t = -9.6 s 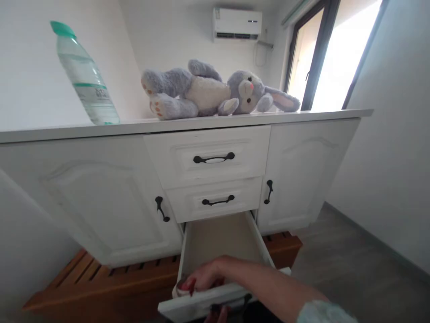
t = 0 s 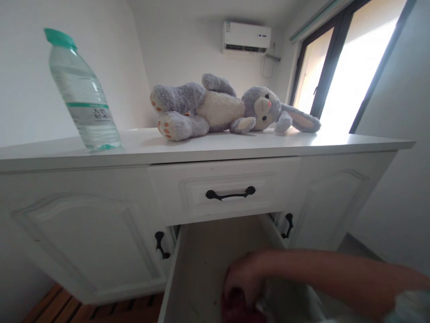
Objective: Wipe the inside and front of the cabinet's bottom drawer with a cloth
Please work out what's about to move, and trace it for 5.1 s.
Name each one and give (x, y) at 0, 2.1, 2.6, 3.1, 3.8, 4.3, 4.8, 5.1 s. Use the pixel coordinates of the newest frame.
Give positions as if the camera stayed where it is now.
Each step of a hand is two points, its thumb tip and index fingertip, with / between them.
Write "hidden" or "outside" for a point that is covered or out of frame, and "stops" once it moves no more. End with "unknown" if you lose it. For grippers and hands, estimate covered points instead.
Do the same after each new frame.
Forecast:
red and white cloth: (241, 307) outside (207, 283) (250, 250) (263, 217) (266, 243) (194, 253) (207, 236)
right hand: (246, 306)/(229, 303) outside unknown

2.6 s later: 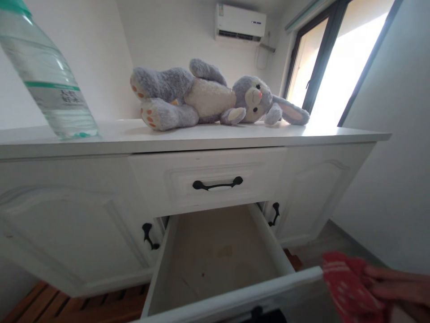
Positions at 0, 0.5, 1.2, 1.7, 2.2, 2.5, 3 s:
red and white cloth: (192, 268) (236, 236) (251, 206) (254, 231) (183, 242) (196, 226) (252, 218)

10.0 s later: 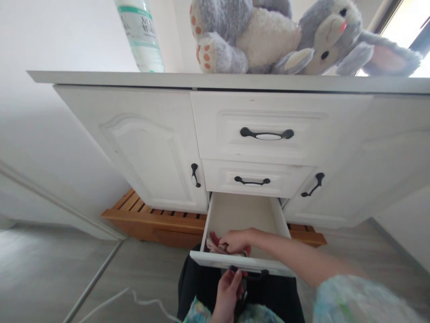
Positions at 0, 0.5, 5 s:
red and white cloth: (222, 245) (206, 260) (235, 219)
white bottom drawer with black handle: (245, 258) (251, 258) (244, 206)
left hand: (239, 270)/(244, 277) (242, 273)/(241, 281) (238, 215)/(239, 217)
right hand: (234, 255)/(231, 259) (208, 255)/(201, 256) (236, 212)/(237, 210)

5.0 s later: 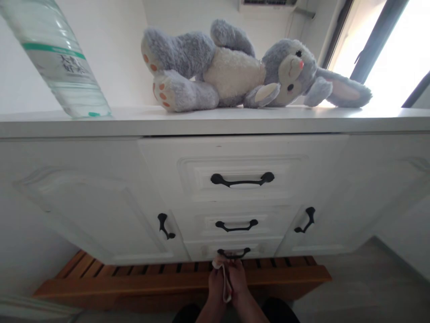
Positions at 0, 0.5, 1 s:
red and white cloth: (222, 272) (252, 269) (239, 260)
right hand: (223, 263)/(224, 258) (245, 269)/(251, 257) (231, 271)/(223, 253)

